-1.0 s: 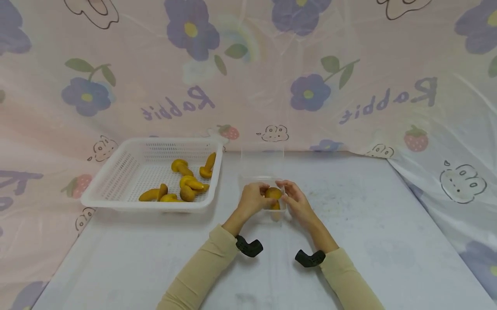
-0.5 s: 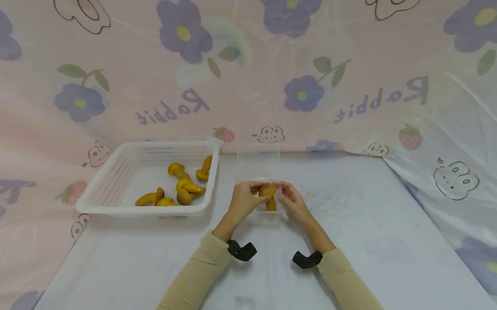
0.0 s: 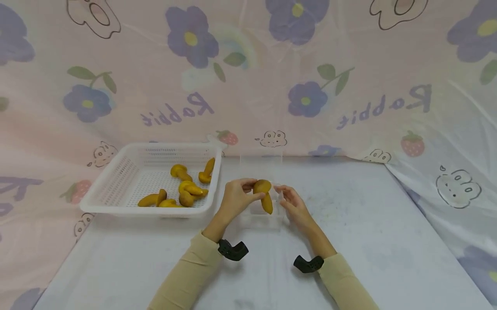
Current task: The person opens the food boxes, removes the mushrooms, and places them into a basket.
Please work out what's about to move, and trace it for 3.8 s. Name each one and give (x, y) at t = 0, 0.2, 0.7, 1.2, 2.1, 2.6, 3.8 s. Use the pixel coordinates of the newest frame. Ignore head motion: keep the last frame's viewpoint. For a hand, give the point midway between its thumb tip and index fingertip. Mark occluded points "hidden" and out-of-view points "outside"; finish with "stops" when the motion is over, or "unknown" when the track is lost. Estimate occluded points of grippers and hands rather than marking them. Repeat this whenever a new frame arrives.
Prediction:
yellow-brown mushroom: (264, 195) (262, 190) (253, 180) (230, 170) (178, 161) (163, 161) (158, 186)
left hand: (264, 189) (261, 184) (250, 174) (224, 164) (169, 156) (152, 157) (143, 165)

